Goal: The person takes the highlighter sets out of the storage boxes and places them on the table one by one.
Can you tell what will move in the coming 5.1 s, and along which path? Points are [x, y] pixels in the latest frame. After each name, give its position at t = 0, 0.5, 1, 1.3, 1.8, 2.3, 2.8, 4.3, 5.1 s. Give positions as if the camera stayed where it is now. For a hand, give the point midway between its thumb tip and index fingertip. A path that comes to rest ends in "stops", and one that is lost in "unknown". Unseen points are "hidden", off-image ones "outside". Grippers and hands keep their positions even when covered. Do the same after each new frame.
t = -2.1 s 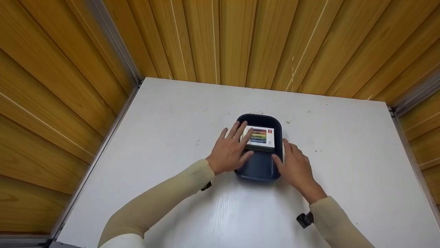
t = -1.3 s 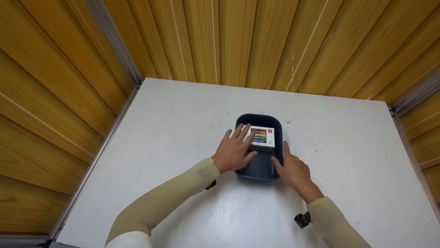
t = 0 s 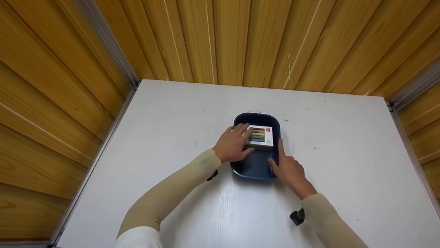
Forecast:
white highlighter box: [257, 136] [257, 136] [257, 136] [257, 136] [257, 136] [258, 135] [257, 135] [249, 133] [243, 132]
left hand: [256, 141] [256, 140] [255, 139] [256, 140] [257, 137] [259, 138] [259, 138] [251, 137] [246, 136]

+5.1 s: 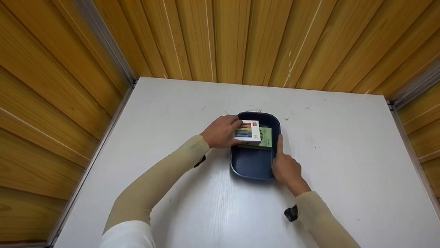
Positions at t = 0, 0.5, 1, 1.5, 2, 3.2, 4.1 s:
white highlighter box: [243, 131] [240, 131] [237, 129] [234, 129] [230, 129] [222, 132] [217, 130]
left hand: [246, 135] [243, 135] [240, 133] [237, 132] [234, 132] [226, 134] [221, 133]

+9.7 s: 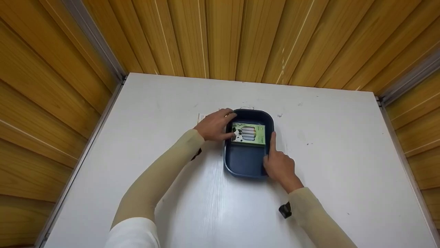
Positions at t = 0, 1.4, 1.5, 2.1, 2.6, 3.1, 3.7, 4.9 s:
left hand: [239, 127] [246, 130] [246, 130] [248, 132] [251, 134] [250, 135] [251, 135] [253, 138]

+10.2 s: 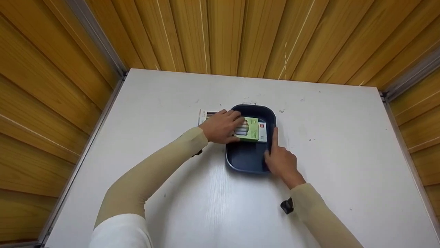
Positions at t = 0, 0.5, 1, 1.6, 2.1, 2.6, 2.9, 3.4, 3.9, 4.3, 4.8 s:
green highlighter box with cow picture: [242, 128] [239, 129] [238, 129] [236, 129] [234, 128] [231, 128] [229, 129] [224, 130] [219, 129] [215, 129] [212, 131]
left hand: [246, 132] [244, 133] [243, 133] [239, 131] [239, 130] [237, 130] [235, 131] [232, 132] [227, 131] [223, 131] [219, 133]

